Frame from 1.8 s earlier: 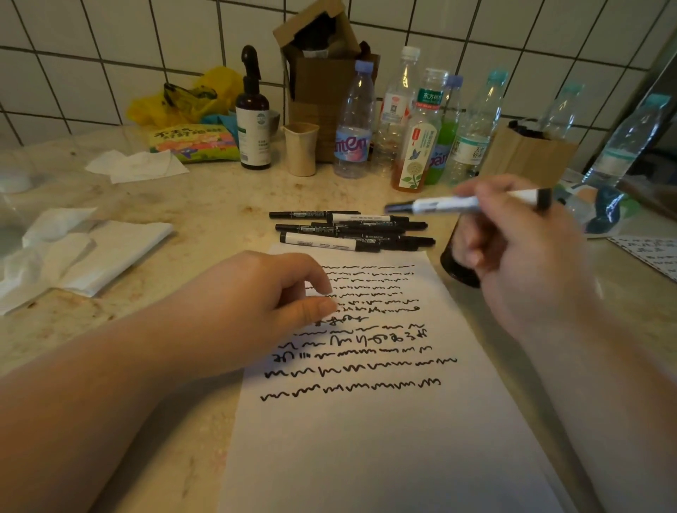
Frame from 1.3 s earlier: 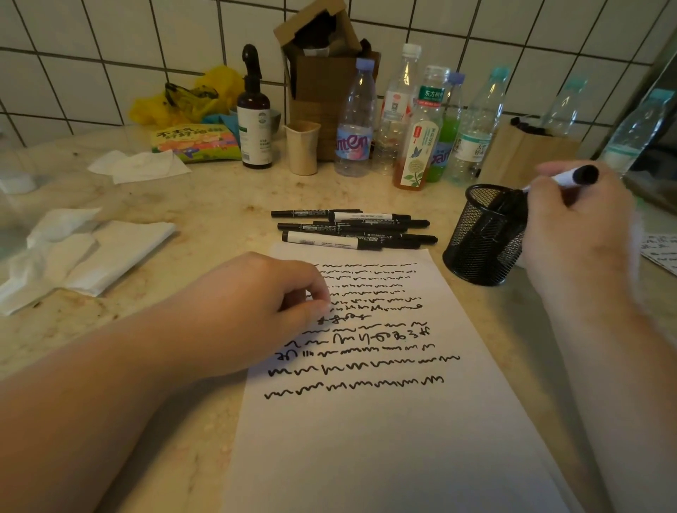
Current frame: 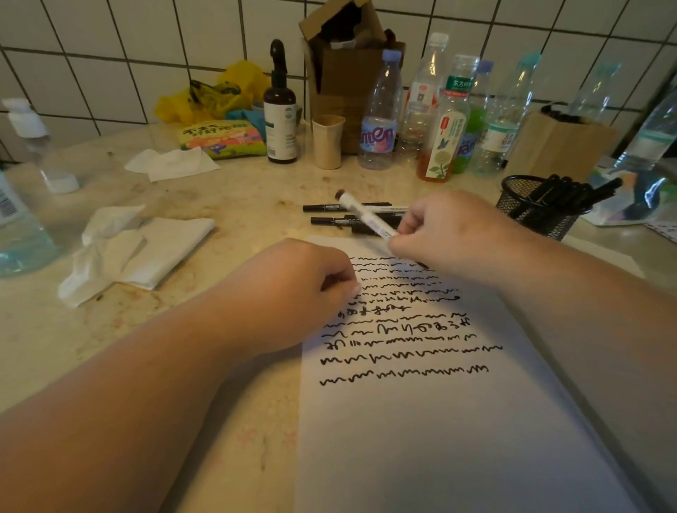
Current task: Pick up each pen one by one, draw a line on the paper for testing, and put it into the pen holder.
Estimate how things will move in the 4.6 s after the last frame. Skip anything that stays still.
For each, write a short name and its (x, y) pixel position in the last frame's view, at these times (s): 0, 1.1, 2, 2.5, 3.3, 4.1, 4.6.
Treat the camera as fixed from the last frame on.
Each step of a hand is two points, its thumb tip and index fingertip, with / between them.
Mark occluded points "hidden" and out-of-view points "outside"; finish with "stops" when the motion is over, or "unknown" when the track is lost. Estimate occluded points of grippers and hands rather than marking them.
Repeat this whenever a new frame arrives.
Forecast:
white whiteboard marker: (379, 225) (471, 274) (402, 343) (410, 341) (464, 260) (448, 265) (600, 168)
left hand: (366, 281)/(363, 288) (420, 299)/(382, 338) (374, 322)/(386, 328) (381, 322)/(386, 313) (373, 303)/(378, 295) (387, 298)/(384, 314) (382, 285)/(382, 278)
right hand: (386, 244)/(395, 248) (434, 268)/(419, 284) (368, 361)/(358, 355) (374, 362)/(367, 361) (431, 251)/(419, 267) (425, 270)/(413, 267) (591, 140)/(574, 145)

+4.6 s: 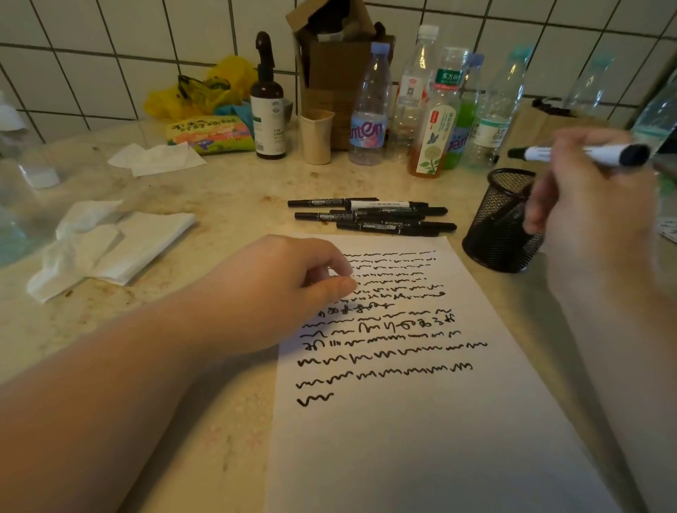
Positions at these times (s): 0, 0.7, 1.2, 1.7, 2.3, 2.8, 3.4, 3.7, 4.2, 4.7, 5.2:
white whiteboard marker: (577, 154) (525, 191) stops
black twin-tip marker pen: (396, 227) (396, 227) (391, 241) (445, 218) (475, 274) (419, 325) (423, 328) (436, 322) (462, 243) (447, 250) (427, 248)
left hand: (359, 279)/(361, 273) (355, 278)/(362, 276) (356, 284)/(361, 283) (372, 291)/(367, 284) (360, 328)/(344, 351) (356, 309)/(352, 305) (360, 305)/(352, 302) (362, 300)/(355, 299) (358, 295)/(357, 285) (361, 291)/(355, 285) (375, 286)/(365, 286)
right hand: (572, 128)/(555, 133) (427, 227)/(420, 199) (407, 250)/(405, 228) (409, 256)/(406, 250) (453, 262)/(422, 284) (382, 328)/(382, 337) (387, 326)/(385, 342) (400, 322)/(399, 339) (432, 230)/(422, 249) (419, 246)/(414, 253) (413, 257)/(394, 253)

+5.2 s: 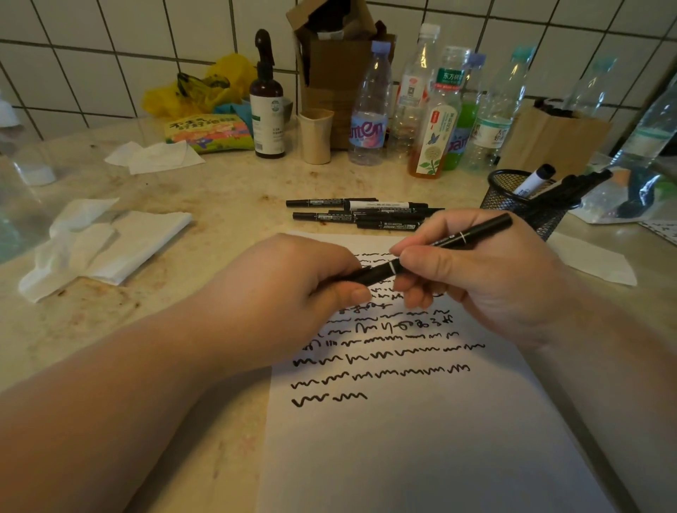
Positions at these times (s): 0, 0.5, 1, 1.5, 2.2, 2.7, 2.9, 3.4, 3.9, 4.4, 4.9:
black twin-tip marker pen: (425, 251) (566, 165) (527, 194) stops
black twin-tip marker pen: (400, 224) (400, 224) (400, 224) (400, 224) (416, 256) (454, 229) (458, 252) (498, 282) (443, 319) (450, 312) (467, 257)
left hand: (372, 289)/(363, 288) (353, 275)/(359, 257) (352, 276)/(357, 269) (357, 280)/(364, 276) (357, 289)/(362, 285) (380, 290)/(375, 272) (386, 297)/(390, 282) (370, 288)/(365, 316) (359, 303)/(351, 300) (357, 302)/(348, 299) (362, 303)/(364, 283)
right hand: (411, 259)/(392, 255) (556, 141)/(530, 152) (561, 139)/(598, 111) (401, 250)/(410, 211) (409, 255)/(397, 245) (416, 255)/(404, 259) (406, 258)/(381, 259) (473, 270)/(440, 296) (402, 318)/(400, 333) (414, 309)/(419, 329) (432, 250)/(429, 266)

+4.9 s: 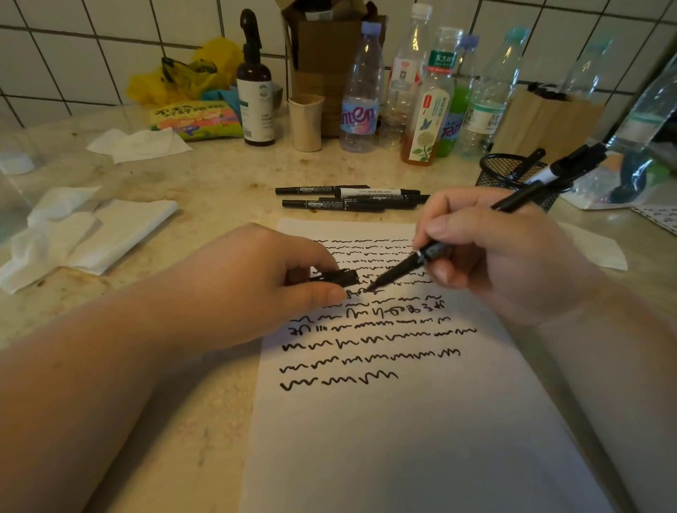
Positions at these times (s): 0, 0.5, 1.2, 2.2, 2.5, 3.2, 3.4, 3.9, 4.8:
black twin-tip marker pen: (455, 238) (419, 245) (454, 191) (520, 166) hidden hidden hidden hidden hidden
black twin-tip marker pen: (322, 190) (322, 190) (322, 190) (322, 190) (322, 190) (320, 195) (317, 196) (394, 181) (510, 230)
white whiteboard marker: (378, 193) (378, 193) (378, 193) (378, 193) (378, 193) (362, 196) hidden hidden (290, 152)
left hand: (350, 288)/(353, 269) (354, 282)/(352, 278) (360, 254)/(362, 230) (342, 266)/(345, 264) (336, 262)/(341, 265) (339, 262)/(341, 266) (334, 262)/(341, 265) (339, 257)/(346, 257) (343, 239)/(344, 272)
right hand: (421, 233)/(417, 250) (389, 248)/(387, 246) (441, 181)/(416, 193) (387, 213)/(376, 208) (346, 210)/(356, 175) (345, 206)/(346, 201) (340, 194)/(345, 194) (402, 206)/(412, 231) (466, 243)/(467, 260)

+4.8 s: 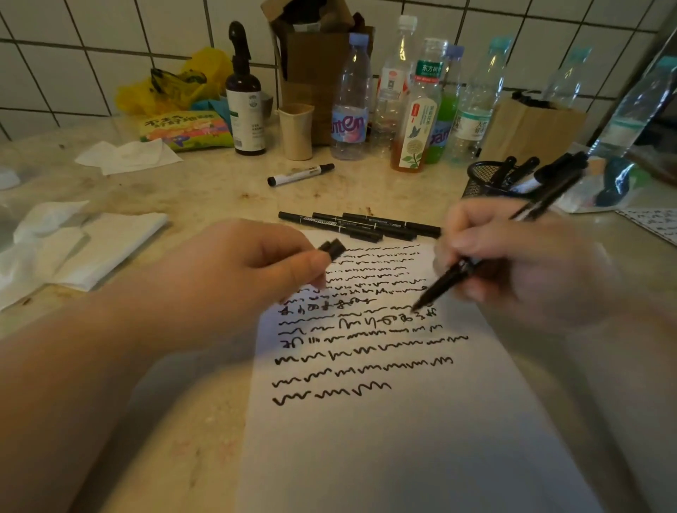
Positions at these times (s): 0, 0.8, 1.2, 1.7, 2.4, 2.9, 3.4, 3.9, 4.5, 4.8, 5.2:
black twin-tip marker pen: (495, 241) (444, 300) (449, 294) (440, 249) (407, 264) (571, 128) (542, 151) (518, 171) stops
black twin-tip marker pen: (364, 225) (364, 225) (364, 225) (364, 225) (364, 225) (364, 225) (364, 225) (364, 225) (385, 239) (393, 233) (432, 254)
left hand: (333, 253)/(335, 284) (347, 319)/(325, 305) (346, 316)/(322, 304) (344, 302)/(329, 292) (343, 282)/(344, 311) (336, 281)/(343, 277) (333, 281)/(338, 281) (330, 277)/(336, 277) (329, 279)/(336, 279) (329, 280)/(335, 283) (364, 301)/(367, 288)
right hand: (453, 254)/(456, 270) (388, 309)/(412, 327) (400, 302)/(425, 320) (420, 224)/(396, 251) (397, 271)/(384, 258) (566, 106)/(538, 125) (431, 131)/(431, 121) (370, 224)/(371, 208) (367, 226)/(370, 225) (386, 229)/(394, 237) (388, 276)/(387, 276)

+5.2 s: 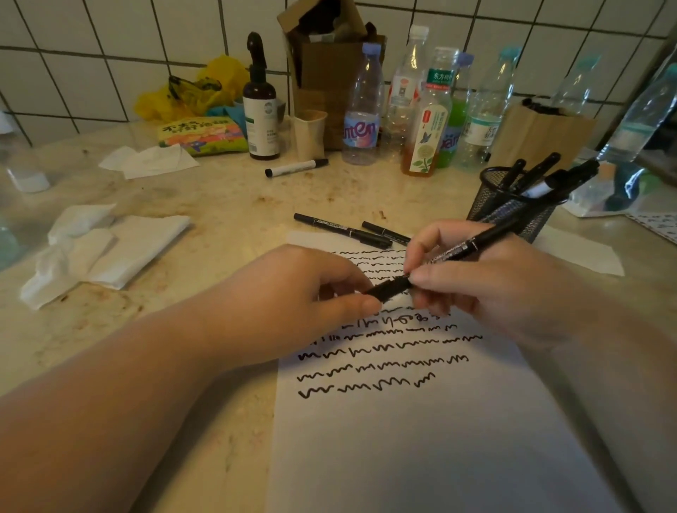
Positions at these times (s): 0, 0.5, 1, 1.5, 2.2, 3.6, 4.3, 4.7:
black twin-tip marker pen: (450, 256) (451, 285) (495, 288) (481, 303) (495, 291) (423, 272) (563, 185) hidden
left hand: (385, 300)/(386, 288) (390, 321)/(389, 341) (364, 288)/(354, 298) (361, 300)/(357, 301) (367, 300)/(361, 297) (372, 301)/(363, 304) (360, 281)/(361, 267) (347, 284)/(358, 284)
right hand: (407, 277)/(407, 277) (424, 273)/(413, 292) (455, 272)/(468, 303) (441, 283)/(453, 318) (458, 271)/(474, 304) (423, 270)/(411, 266) (555, 175)/(554, 161) (443, 204)/(429, 195)

